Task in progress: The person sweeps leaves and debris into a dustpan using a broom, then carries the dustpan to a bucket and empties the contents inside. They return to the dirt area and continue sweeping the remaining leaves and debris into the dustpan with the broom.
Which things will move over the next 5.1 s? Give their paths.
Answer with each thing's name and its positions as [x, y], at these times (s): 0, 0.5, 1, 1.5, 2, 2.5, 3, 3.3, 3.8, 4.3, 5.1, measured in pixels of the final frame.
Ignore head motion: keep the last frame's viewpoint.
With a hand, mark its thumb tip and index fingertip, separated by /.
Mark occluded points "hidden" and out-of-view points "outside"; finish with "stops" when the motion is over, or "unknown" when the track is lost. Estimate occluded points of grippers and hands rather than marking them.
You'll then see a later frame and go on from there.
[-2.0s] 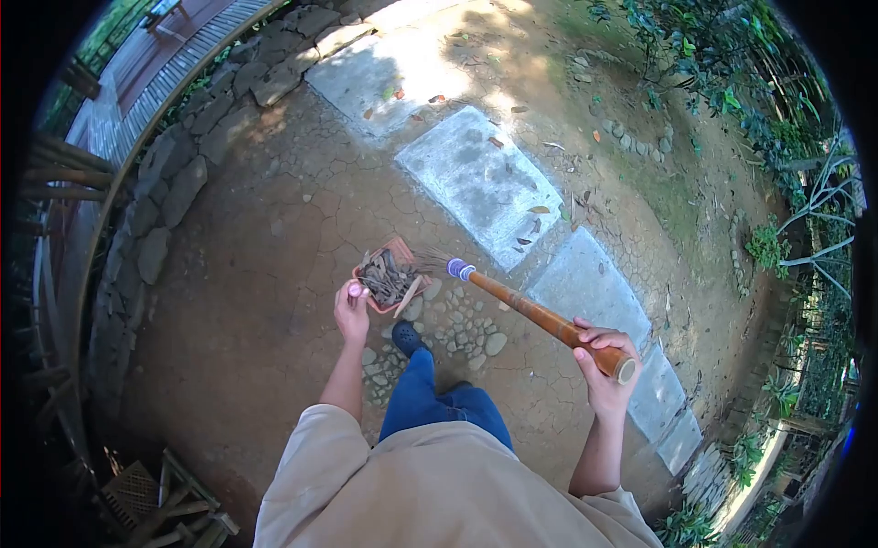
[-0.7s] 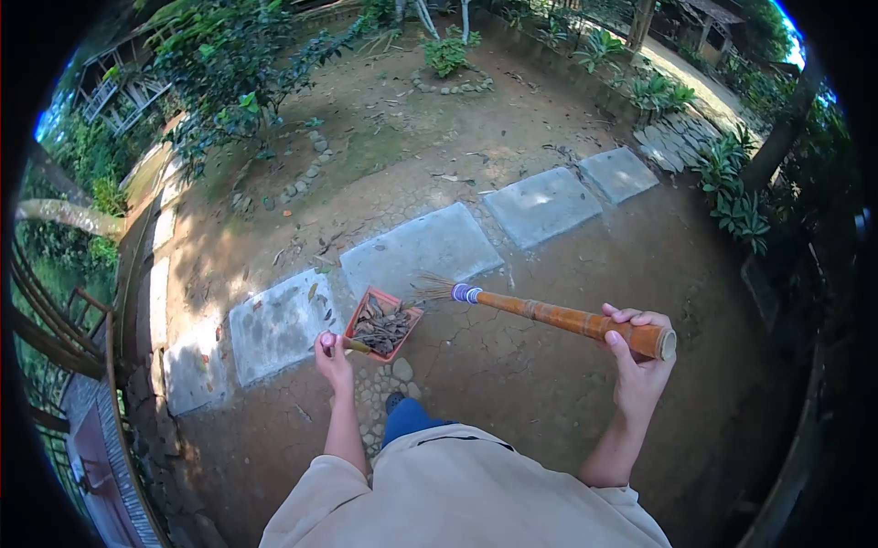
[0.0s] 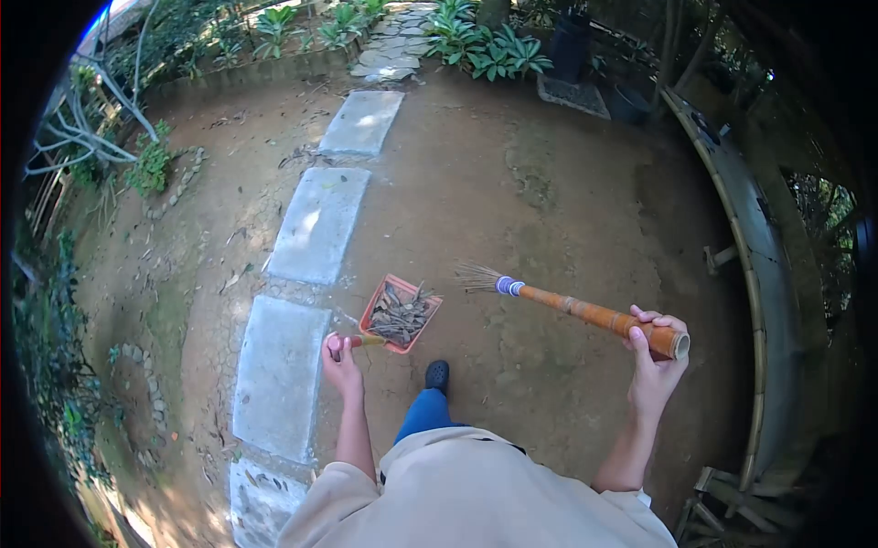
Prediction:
orange dustpan with yellow handle: [399, 314] [500, 206] [576, 165] [606, 137] [617, 110] [629, 98] [641, 89] [643, 85] [646, 74] [652, 62] [652, 55]
bamboo-handled broom: [565, 304] [634, 198] [675, 159] [684, 134] [677, 108] [681, 99] [687, 87] [683, 82] [679, 69] [682, 63] [670, 61]
pile of dry leaves: [399, 315] [500, 205] [579, 163] [608, 134] [618, 109] [630, 96] [642, 87] [645, 84] [647, 72] [653, 60] [654, 57]
left hand: [346, 342]/[335, 336] [457, 200]/[450, 192] [542, 141]/[536, 135] [581, 115]/[575, 110] [598, 96]/[594, 92] [611, 83]/[607, 80] [626, 74]/[622, 72] [629, 72]/[625, 69] [633, 62]/[630, 60] [640, 50]/[638, 48] [651, 56]/[653, 56]
right hand: [633, 331]/[654, 320] [674, 232]/[688, 227] [697, 179]/[706, 177] [699, 145]/[706, 143] [690, 114]/[696, 113] [693, 105]/[698, 104] [694, 92]/[697, 91] [690, 86]/[693, 85] [686, 72]/[689, 72] [689, 67]/[692, 66] [672, 63]/[674, 62]

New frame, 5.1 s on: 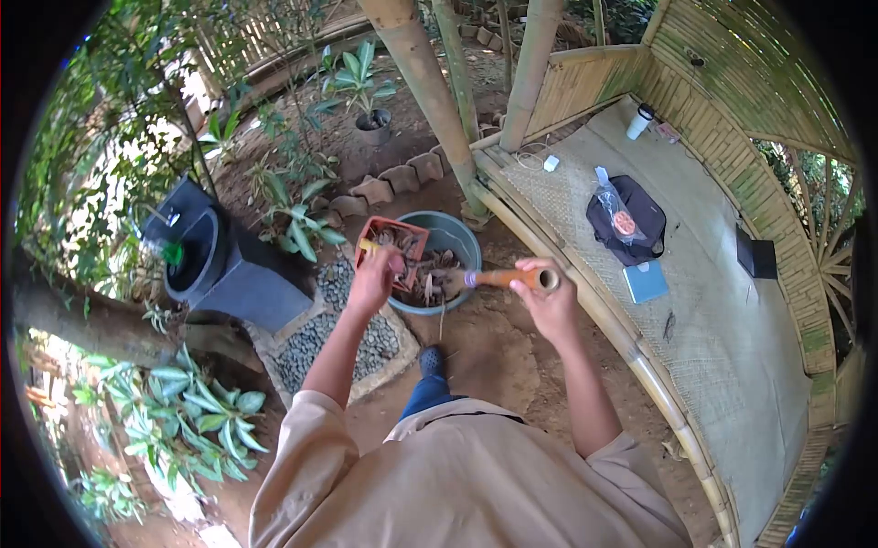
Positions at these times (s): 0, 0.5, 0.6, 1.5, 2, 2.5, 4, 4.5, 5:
orange dustpan with yellow handle: [391, 249] [399, 238] [402, 239] [397, 203] [393, 175] [396, 175] [438, 208] [556, 393] outside
bamboo-handled broom: [495, 278] [453, 218] [449, 217] [467, 208] [481, 172] [484, 157] [612, 226] [631, 509] outside
pile of dry leaves: [402, 255] [418, 267] [419, 266] [419, 252] [419, 268] [419, 268] [419, 268] [419, 268] hidden
left hand: [389, 266]/[394, 251] [397, 263]/[393, 252] [402, 265]/[396, 253] [387, 226]/[386, 219] [379, 224]/[381, 218] [387, 232]/[388, 226] [400, 207]/[398, 195] [542, 348]/[549, 334] [627, 535]/[643, 529]
right hand: [514, 284]/[525, 270] [470, 225]/[479, 209] [465, 227]/[475, 210] [474, 206]/[483, 198] [497, 165]/[509, 155] [504, 148]/[516, 138] [652, 222]/[676, 214] [634, 513]/[646, 514] outside

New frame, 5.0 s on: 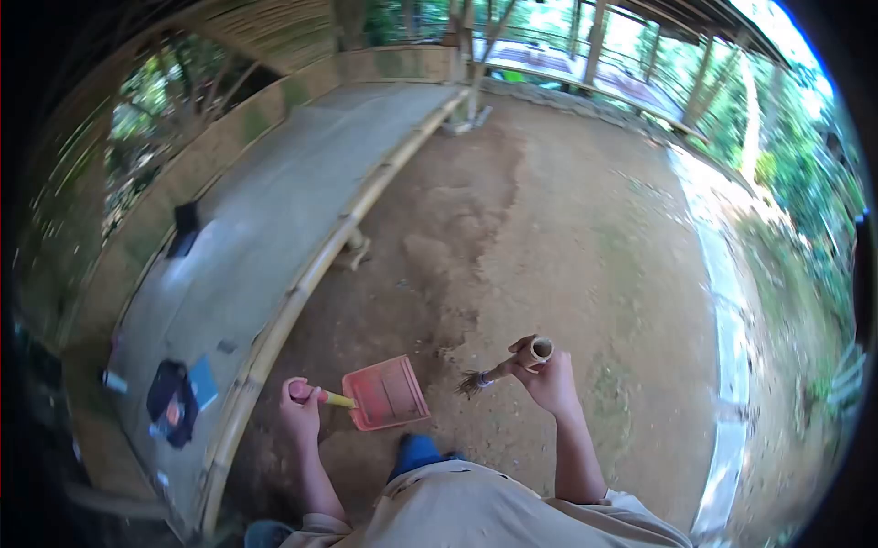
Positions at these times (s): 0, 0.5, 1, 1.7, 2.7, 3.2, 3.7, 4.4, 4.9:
orange dustpan with yellow handle: [384, 393] [508, 285] [580, 220] [640, 200] [671, 160] [682, 153] [687, 147] [695, 142] [705, 145]
bamboo-handled broom: [506, 367] [624, 283] [671, 229] [704, 200] [710, 161] [715, 153] [715, 146] [719, 147] [728, 148]
left hand: [317, 391]/[301, 382] [460, 256]/[453, 244] [551, 191]/[547, 182] [617, 172]/[613, 165] [659, 148]/[657, 144] [670, 140]/[668, 136] [677, 136]/[675, 132] [688, 134]/[688, 131] [698, 137]/[697, 134]
right hand: [511, 366]/[516, 355] [635, 285]/[641, 280] [677, 235]/[684, 234] [706, 203]/[711, 203] [713, 163]/[716, 162] [717, 155]/[719, 154] [715, 147]/[717, 146] [721, 146]/[724, 149] [728, 149]/[729, 149]

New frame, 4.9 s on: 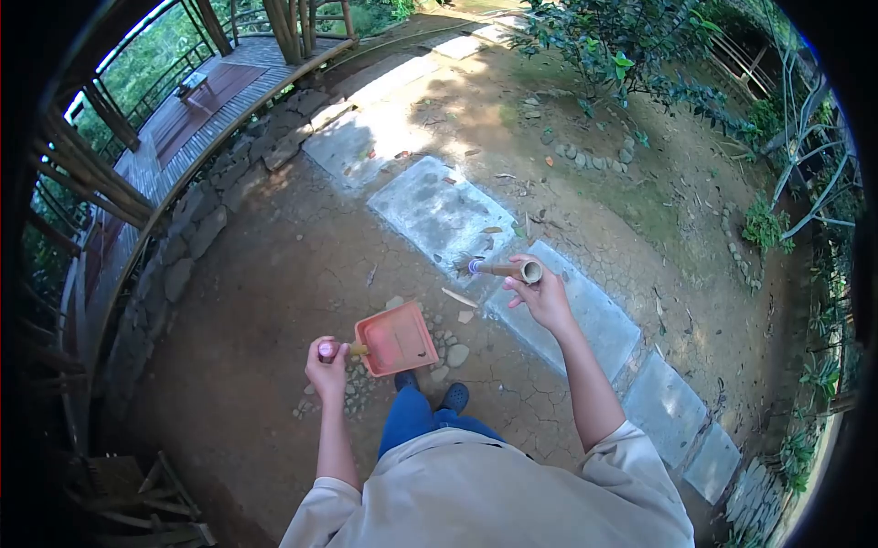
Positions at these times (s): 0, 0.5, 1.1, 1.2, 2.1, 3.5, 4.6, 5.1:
orange dustpan with yellow handle: [395, 338] [407, 268] [419, 233] [420, 232] [441, 254] [435, 296] [421, 302] [419, 303]
bamboo-handled broom: [499, 269] [486, 231] [487, 228] [491, 235] [539, 228] [515, 297] [497, 311] [490, 288]
pale flat stick: [460, 297] [460, 297] [460, 297] [460, 297] [460, 297] [455, 265] [415, 287] [414, 290]
left hand: [344, 347]/[331, 340] [364, 266]/[355, 257] [384, 233]/[377, 224] [384, 233]/[377, 225] [414, 250]/[407, 243] [424, 299]/[413, 293] [407, 315]/[394, 311] [407, 320]/[395, 314]
right hand: [508, 281]/[510, 261] [503, 238]/[495, 242] [516, 254]/[508, 236] [519, 259]/[509, 245] [563, 267]/[567, 255] [563, 329]/[559, 315] [551, 348]/[547, 332] [532, 323]/[526, 305]

